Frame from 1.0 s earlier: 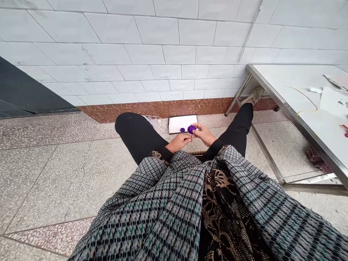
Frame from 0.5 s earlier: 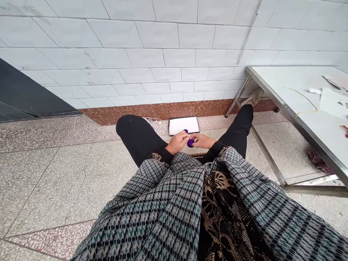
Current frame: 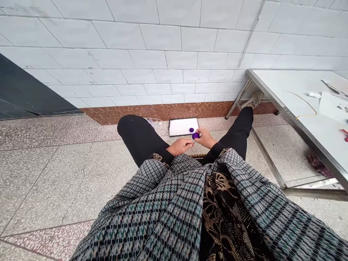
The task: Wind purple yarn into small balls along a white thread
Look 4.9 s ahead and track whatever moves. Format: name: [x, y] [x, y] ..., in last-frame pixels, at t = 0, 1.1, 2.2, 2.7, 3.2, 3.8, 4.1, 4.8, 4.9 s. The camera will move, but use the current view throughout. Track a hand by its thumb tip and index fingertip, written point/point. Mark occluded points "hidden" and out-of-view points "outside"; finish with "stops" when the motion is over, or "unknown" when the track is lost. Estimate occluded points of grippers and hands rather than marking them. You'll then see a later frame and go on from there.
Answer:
larger purple yarn ball: hidden [194, 130] [191, 132] [191, 147] [194, 129] [195, 127] [191, 141] [195, 129] [196, 128]
left hand: [192, 145]/[192, 148] [191, 142]/[189, 145] [188, 140]/[187, 143] [187, 138]/[187, 142] [192, 144]/[190, 147] [192, 144]/[191, 147] [187, 135]/[188, 139] [189, 137]/[188, 141] [192, 142]/[191, 146]

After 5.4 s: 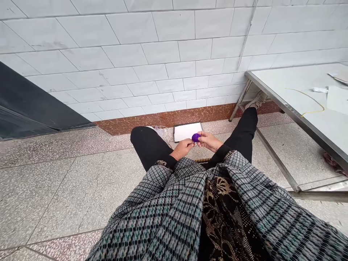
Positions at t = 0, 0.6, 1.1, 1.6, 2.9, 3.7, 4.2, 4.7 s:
larger purple yarn ball: [196, 138] [195, 142] [199, 137] [199, 133] [199, 139] [195, 141] [195, 146] [199, 138]
left hand: [193, 144]/[193, 147] [191, 137]/[192, 140] [198, 146]/[197, 149] [196, 143]/[198, 146] [197, 145]/[195, 149] [191, 139]/[191, 142] [191, 139]/[191, 142] [196, 145]/[196, 148]
right hand: [196, 140]/[196, 136] [194, 145]/[194, 139] [197, 138]/[199, 135] [198, 133]/[202, 131] [197, 141]/[199, 137] [197, 145]/[196, 139] [196, 148]/[196, 142] [197, 142]/[198, 137]

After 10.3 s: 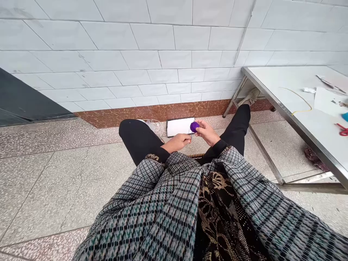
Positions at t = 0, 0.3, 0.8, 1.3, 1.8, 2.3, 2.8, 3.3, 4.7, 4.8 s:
larger purple yarn ball: [195, 127] [191, 142] [193, 138] [193, 134] [193, 131] [193, 129] [191, 131] [192, 134] [193, 131] [193, 130]
left hand: [190, 142]/[188, 146] [187, 135]/[186, 139] [189, 138]/[187, 142] [190, 141]/[189, 145] [192, 143]/[190, 147] [192, 143]/[189, 147] [187, 138]/[186, 142] [188, 138]/[189, 142] stops
right hand: [194, 129]/[194, 122] [191, 145]/[189, 139] [191, 140]/[192, 134] [192, 137]/[193, 132] [192, 134]/[195, 129] [193, 131]/[195, 127] [191, 134]/[193, 128] [191, 136]/[193, 131] [191, 131]/[195, 128] unknown

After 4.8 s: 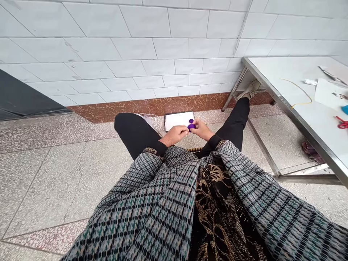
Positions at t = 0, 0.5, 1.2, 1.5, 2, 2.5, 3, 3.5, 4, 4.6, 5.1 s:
larger purple yarn ball: [192, 123] [194, 118] [193, 124] [188, 129] [188, 133] [188, 139] [191, 132] [190, 125] [192, 122] [190, 124] [187, 129]

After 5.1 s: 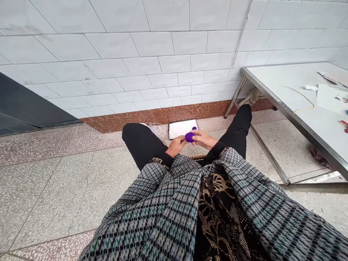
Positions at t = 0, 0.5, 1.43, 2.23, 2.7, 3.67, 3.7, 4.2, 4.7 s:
larger purple yarn ball: [190, 137] [189, 144] [190, 147] [195, 129] [195, 128] [191, 143] [191, 143] [194, 139] [195, 132]
right hand: [190, 139]/[189, 135] [191, 143]/[190, 139] [191, 149]/[191, 143] [192, 131]/[196, 128] [193, 133]/[196, 128] unknown

